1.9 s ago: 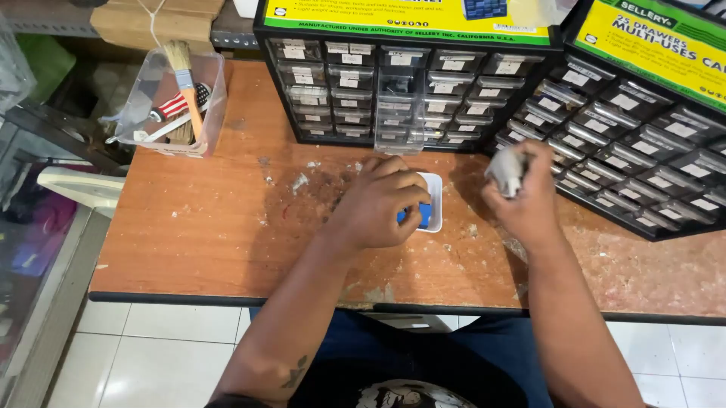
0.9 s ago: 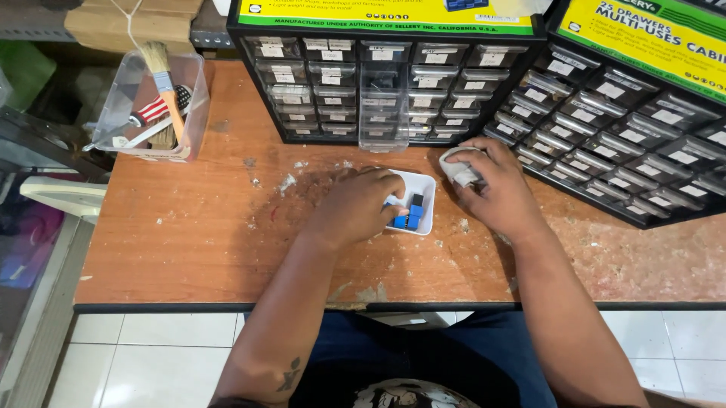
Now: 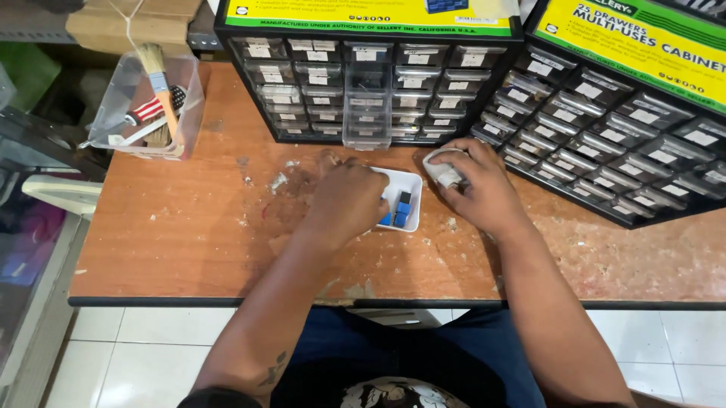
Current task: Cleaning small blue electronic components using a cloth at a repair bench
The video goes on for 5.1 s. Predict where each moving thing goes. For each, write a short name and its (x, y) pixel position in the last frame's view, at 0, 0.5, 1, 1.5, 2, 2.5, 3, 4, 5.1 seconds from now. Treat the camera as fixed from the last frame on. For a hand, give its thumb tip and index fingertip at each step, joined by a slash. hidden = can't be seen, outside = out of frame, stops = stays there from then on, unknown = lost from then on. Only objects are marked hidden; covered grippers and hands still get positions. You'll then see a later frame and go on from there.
light grey cleaning cloth: (442, 169) (463, 170) (454, 165) (446, 176) (435, 165) (440, 179) (441, 180) (449, 168) (451, 150)
small blue relay: hidden (422, 173) (408, 155) (411, 165) (405, 158) (406, 159) (409, 160) (408, 156) (403, 157)
left hand: (381, 204)/(376, 200) (418, 165)/(429, 152) (409, 164)/(411, 143) (416, 175)/(415, 152) (411, 169)/(408, 150) stops
right hand: (440, 187)/(435, 163) (450, 174)/(455, 153) (438, 174)/(449, 150) (436, 183)/(440, 159) (421, 170)/(421, 156) (421, 187)/(426, 169) (425, 187)/(430, 167) (438, 173)/(443, 154) (439, 159)/(441, 146)

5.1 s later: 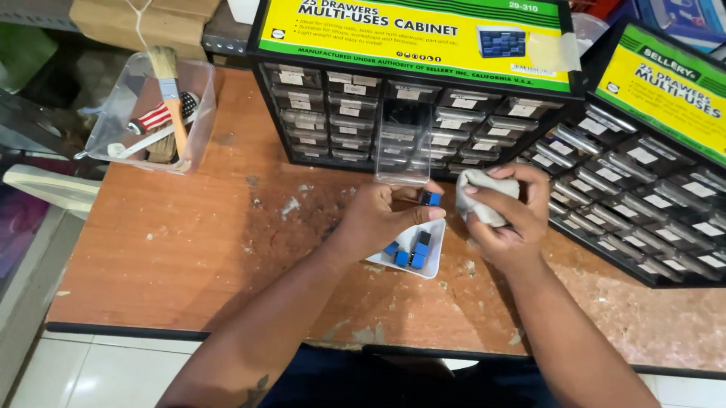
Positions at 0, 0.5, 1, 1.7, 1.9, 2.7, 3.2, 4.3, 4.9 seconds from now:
light grey cleaning cloth: (483, 196) (462, 204) (465, 201) (473, 209) (479, 212) (468, 207) (471, 221) (470, 217) (479, 223)
left hand: (442, 211)/(438, 187) (440, 219)/(429, 193) (439, 223)/(429, 196) (448, 228)/(437, 197) (438, 214)/(427, 192) (437, 223)/(428, 194) (439, 225)/(432, 197) (439, 221)/(430, 195) (442, 229)/(434, 199)
right hand: (469, 203)/(474, 190) (445, 211)/(449, 194) (451, 207)/(452, 190) (455, 219)/(458, 203) (462, 223)/(467, 206) (457, 214)/(458, 199) (459, 231)/(460, 216) (453, 227)/(455, 214) (473, 236)/(473, 215)

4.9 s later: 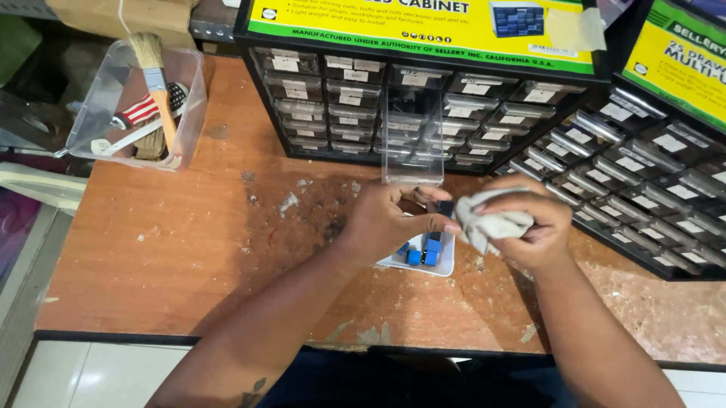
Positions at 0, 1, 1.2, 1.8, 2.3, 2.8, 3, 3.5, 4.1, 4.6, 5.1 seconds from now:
light grey cleaning cloth: (490, 220) (474, 217) (492, 206) (473, 229) (484, 226) (487, 219) (487, 217) (479, 214) (511, 221) (498, 254) (502, 216)
small blue relay: (445, 209) (436, 210) (445, 210) (443, 217) (458, 207) (465, 195) (464, 193) (454, 202) (497, 201) (475, 253) (464, 236)
small white plastic tray: (420, 245) (420, 245) (420, 245) (420, 245) (420, 245) (420, 245) (420, 245) (423, 236) (430, 233) (438, 238) (438, 238)
left hand: (452, 228)/(442, 196) (453, 225)/(434, 175) (457, 235)/(437, 156) (453, 232)/(446, 167) (445, 203)/(453, 188) (421, 195)/(434, 215) (429, 201)/(441, 227) (467, 258)/(418, 269) (466, 266)/(450, 255) (475, 256)/(487, 234) (458, 243)/(460, 222)
right hand: (483, 234)/(483, 212) (455, 224)/(460, 210) (489, 198)/(494, 182) (440, 228)/(447, 214) (458, 212)/(463, 206) (467, 201)/(469, 198) (466, 199)/(468, 198) (453, 211)/(459, 204) (500, 214)/(496, 201) (481, 260)/(476, 245) (491, 231)/(515, 189)

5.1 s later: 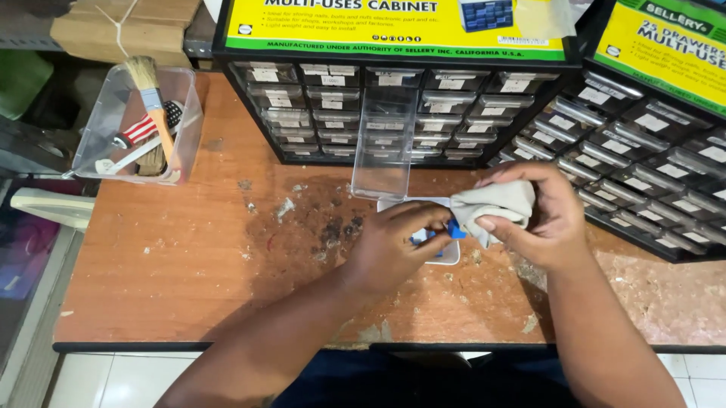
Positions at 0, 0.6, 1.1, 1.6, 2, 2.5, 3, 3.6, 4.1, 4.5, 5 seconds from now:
light grey cleaning cloth: (491, 207) (488, 225) (484, 216) (506, 231) (514, 215) (504, 212) (504, 208) (499, 207) (485, 231) (483, 223) (493, 208)
small blue relay: (455, 230) (445, 226) (446, 220) (452, 218) (451, 216) (452, 216) (448, 221) (445, 221) (447, 221) (439, 222) (443, 213)
right hand: (482, 223)/(502, 181) (470, 252)/(477, 209) (465, 224)/(460, 202) (491, 247)/(495, 222) (500, 225)/(507, 202) (486, 219)/(496, 197) (487, 213)/(497, 194) (481, 213)/(488, 192) (471, 253)/(466, 223) (468, 244)/(465, 212) (481, 217)/(483, 189)

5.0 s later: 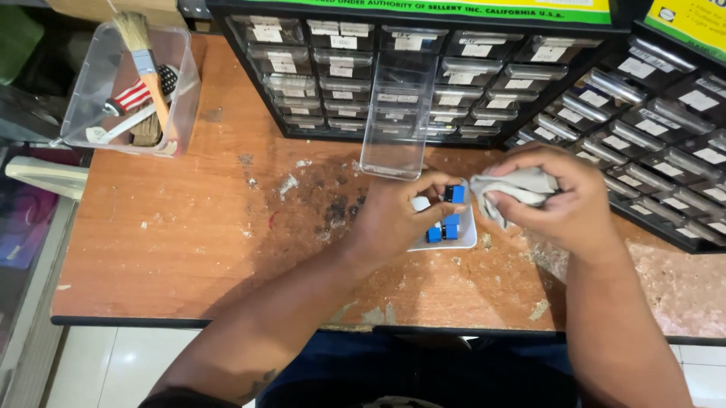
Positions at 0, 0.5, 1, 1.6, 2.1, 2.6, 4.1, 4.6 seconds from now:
light grey cleaning cloth: (509, 192) (515, 191) (512, 202) (509, 197) (510, 206) (508, 190) (489, 210) (499, 188)
small blue relay: (455, 195) (460, 197) (461, 199) (461, 198) (461, 196) (459, 193) (456, 186) (447, 181)
left hand: (460, 209)/(460, 186) (463, 215)/(467, 188) (466, 216)/(469, 188) (465, 218)/(467, 190) (465, 216)/(466, 184) (464, 211)/(463, 178) (447, 178)/(451, 178) (441, 171)/(443, 182)
right hand: (495, 200)/(500, 170) (495, 199)/(506, 174) (493, 215)/(497, 188) (493, 208)/(498, 181) (488, 221)/(495, 191) (485, 196)/(496, 180) (468, 219)/(477, 199) (479, 190)/(490, 174)

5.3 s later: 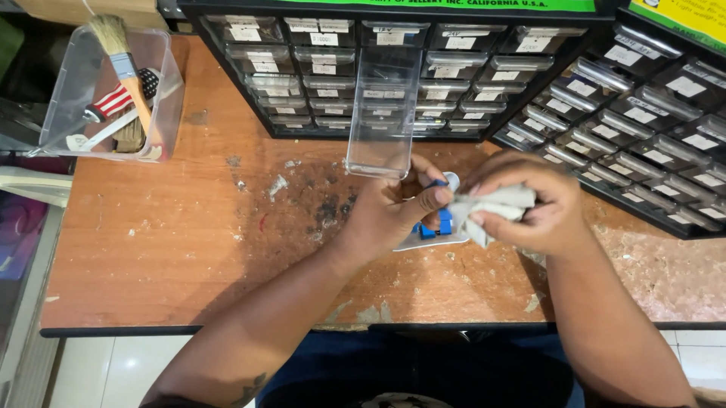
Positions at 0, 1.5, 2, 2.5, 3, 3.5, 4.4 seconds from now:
light grey cleaning cloth: (489, 210) (467, 201) (481, 198) (468, 200) (486, 190) (486, 200) (490, 199)
small blue relay: (440, 188) (438, 172) (436, 180) stops
left hand: (447, 195)/(437, 182) (430, 170)/(431, 160) (438, 167)/(445, 159) (443, 165)/(446, 158) (445, 185)/(437, 139) (442, 190)/(437, 146) (432, 179)/(423, 122)
right hand: (474, 213)/(478, 194) (441, 205)/(450, 190) (467, 203)/(475, 184) (443, 200)/(450, 184) (459, 192)/(472, 173) (455, 199)/(463, 181) (473, 200)/(473, 178)

